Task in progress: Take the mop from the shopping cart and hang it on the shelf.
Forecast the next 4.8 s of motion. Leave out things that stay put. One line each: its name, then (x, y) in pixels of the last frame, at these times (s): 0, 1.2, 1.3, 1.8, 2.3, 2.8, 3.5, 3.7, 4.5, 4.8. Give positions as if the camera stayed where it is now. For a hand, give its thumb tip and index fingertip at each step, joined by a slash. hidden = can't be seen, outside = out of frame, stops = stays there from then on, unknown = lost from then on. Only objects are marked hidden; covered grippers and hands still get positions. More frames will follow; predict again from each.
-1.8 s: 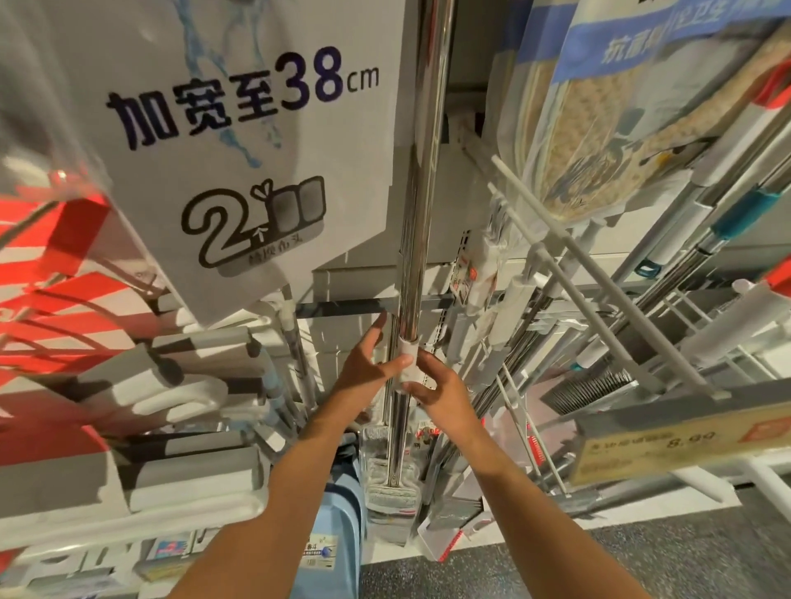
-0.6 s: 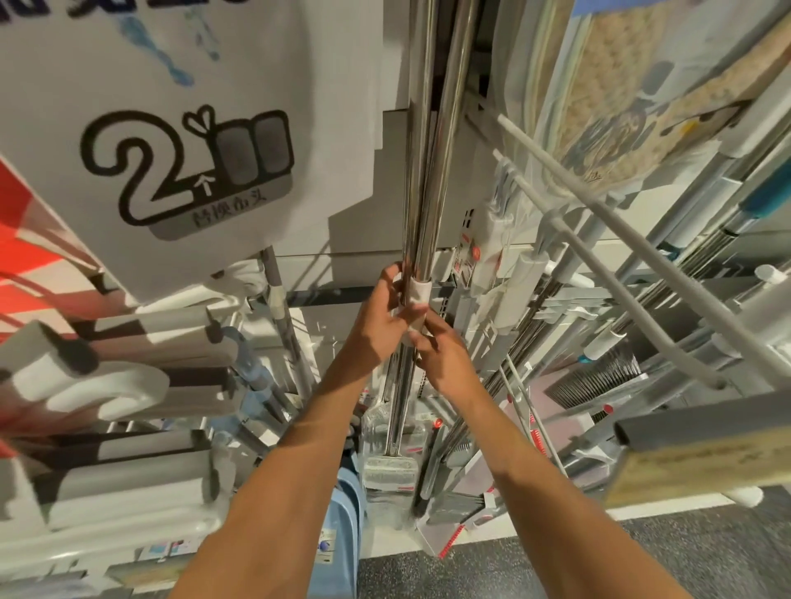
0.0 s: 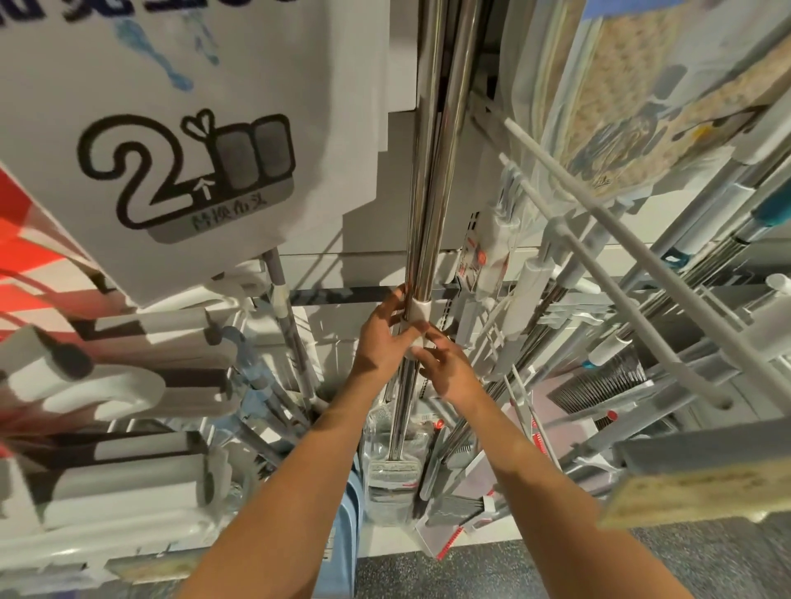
left hand: (426, 324)/(417, 298) (389, 321)/(398, 323) (390, 324)/(399, 329) unknown
right hand: (413, 347)/(409, 321) (423, 329)/(416, 324) (423, 332)/(416, 325) unknown

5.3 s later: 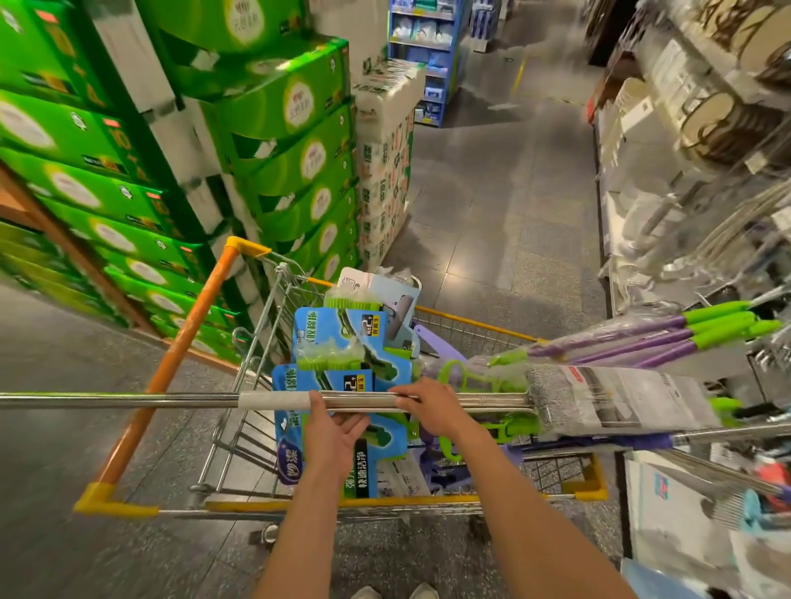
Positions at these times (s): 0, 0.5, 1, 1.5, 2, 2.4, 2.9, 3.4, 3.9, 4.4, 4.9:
steel-handled flat mop: (282, 400) (258, 352) (229, 320) (262, 275) (406, 298) (565, 495) outside outside hidden hidden hidden
left hand: (318, 391)/(336, 396) (298, 347)/(320, 348) (265, 311)/(294, 310) (299, 284)/(334, 291) (460, 350)/(489, 375) outside outside outside unknown
right hand: (395, 395)/(388, 390) (388, 355)/(380, 347) (374, 312)/(368, 302) (427, 330)/(426, 310) (584, 506)/(596, 472) outside outside outside unknown

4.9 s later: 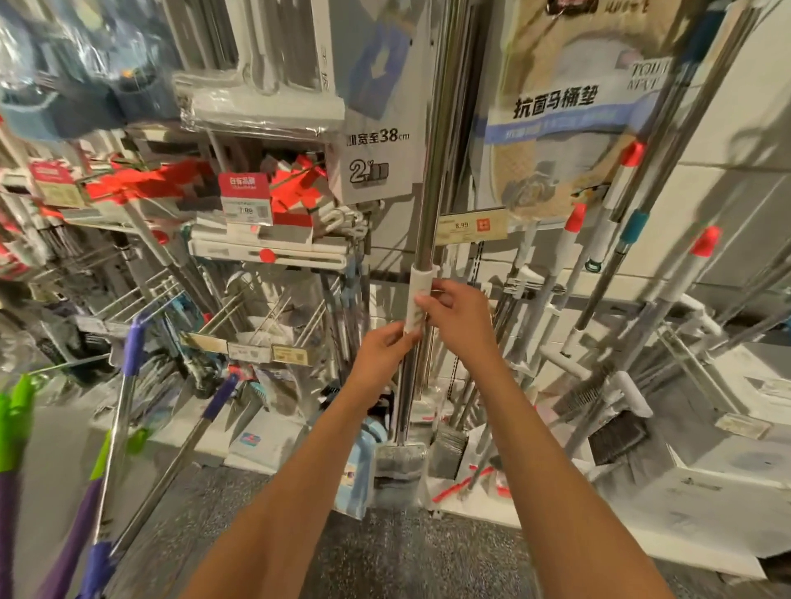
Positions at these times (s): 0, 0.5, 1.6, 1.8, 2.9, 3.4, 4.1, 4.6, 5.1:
steel-handled flat mop: (419, 303) (416, 271) (423, 272) (418, 281) (430, 267) (427, 257) (429, 274) (429, 274) hidden
left hand: (420, 326)/(430, 332) (413, 296)/(421, 298) (415, 300)/(424, 292) (412, 306)/(422, 295) unknown
right hand: (420, 296)/(420, 285) (418, 270)/(415, 270) (424, 273)/(428, 271) (421, 281)/(417, 281) (438, 265)/(440, 267) (425, 251)/(431, 266) (401, 308)/(408, 295) (249, 420)/(264, 370) outside

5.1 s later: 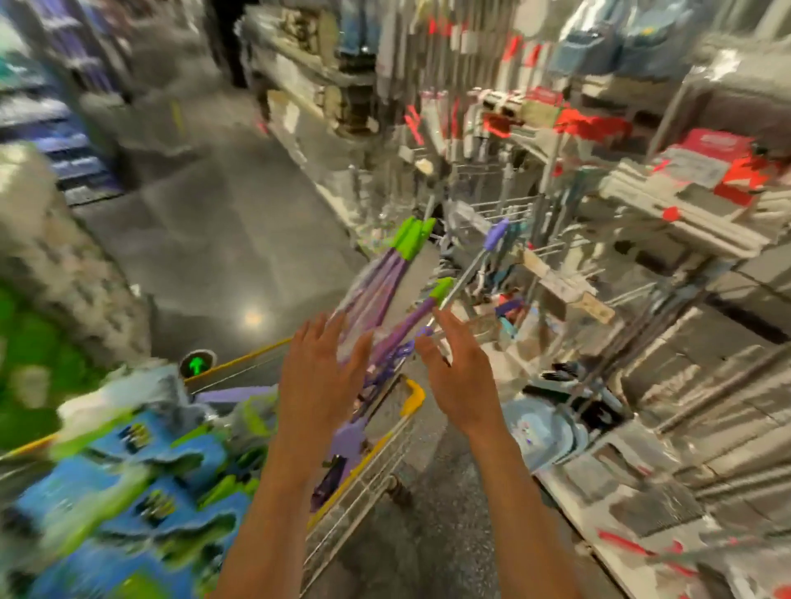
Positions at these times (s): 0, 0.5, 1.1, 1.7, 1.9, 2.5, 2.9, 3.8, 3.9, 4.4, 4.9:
purple and green sponge mop: (346, 385) (346, 385) (346, 385) (333, 420) (333, 420) (320, 410) (298, 389) (319, 334) (337, 344) (476, 392) outside
left hand: (369, 334)/(341, 315) (105, 466)/(115, 445) (161, 499)/(192, 509) (247, 459)/(291, 458) (251, 461)/(292, 446) (239, 467)/(272, 444) (209, 449)/(243, 423) (162, 365)/(215, 345) (173, 366)/(225, 347) (366, 381)/(362, 354) outside
right hand: (415, 335)/(431, 307) (208, 431)/(234, 398) (224, 458)/(244, 438) (299, 425)/(301, 419) (292, 427)/(296, 428) (259, 432)/(282, 431) (233, 401)/(250, 402) (223, 307)/(267, 350) (247, 312)/(277, 363) (422, 348)/(439, 431) outside

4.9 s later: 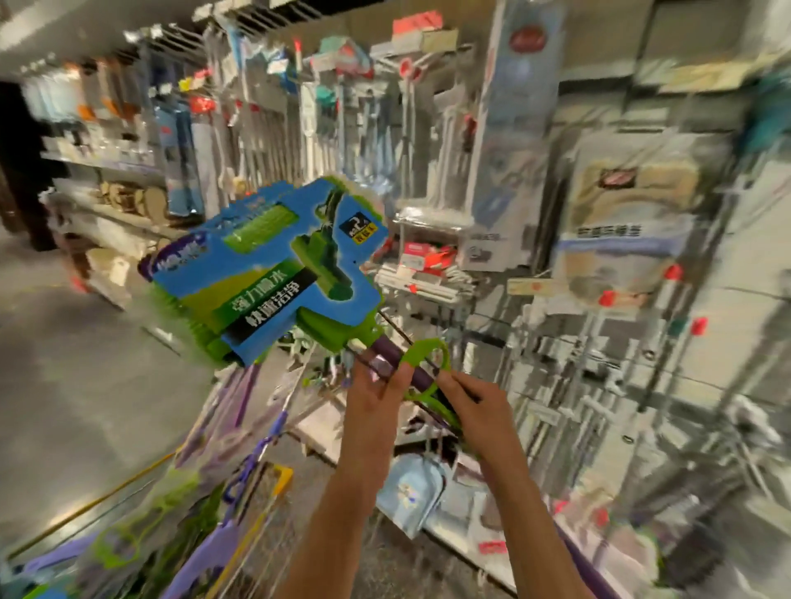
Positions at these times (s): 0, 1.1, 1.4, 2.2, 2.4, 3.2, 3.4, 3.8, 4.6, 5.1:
purple and green sponge mop: (455, 414) outside outside outside outside outside outside outside outside outside
left hand: (411, 364)/(394, 338) outside outside outside outside outside outside outside outside outside
right hand: (435, 372)/(426, 385) outside outside outside outside outside outside outside outside outside

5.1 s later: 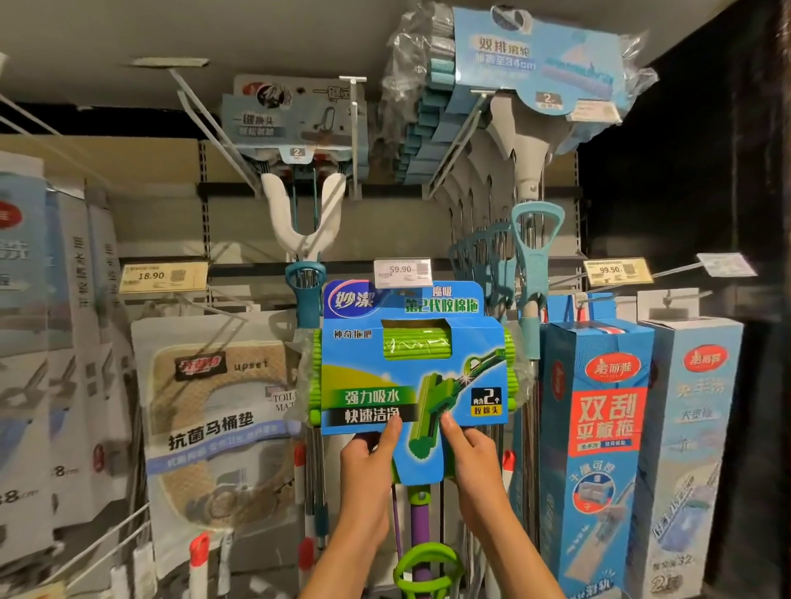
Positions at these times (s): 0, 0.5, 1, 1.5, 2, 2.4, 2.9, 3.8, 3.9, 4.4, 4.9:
purple and green sponge mop: (424, 580) (435, 586) (428, 574) (419, 561) (412, 535) (403, 515) (402, 494) (391, 475) stops
left hand: (399, 420)/(403, 426) (397, 422)/(400, 430) (383, 405)/(388, 431) (389, 409)/(388, 436) (381, 391)/(385, 410) (374, 383)/(375, 409) (378, 379)/(380, 392) (373, 380)/(374, 399) (373, 381)/(373, 399) (374, 388)/(374, 408) (371, 393)/(376, 400)
right hand: (438, 419)/(426, 429) (433, 419)/(423, 430) (422, 406)/(416, 411) (424, 409)/(417, 427) (415, 390)/(409, 407) (405, 387)/(401, 397) (407, 381)/(403, 404) (400, 383)/(395, 391) (399, 385)/(394, 391) (400, 390)/(395, 397) (405, 395)/(397, 399)

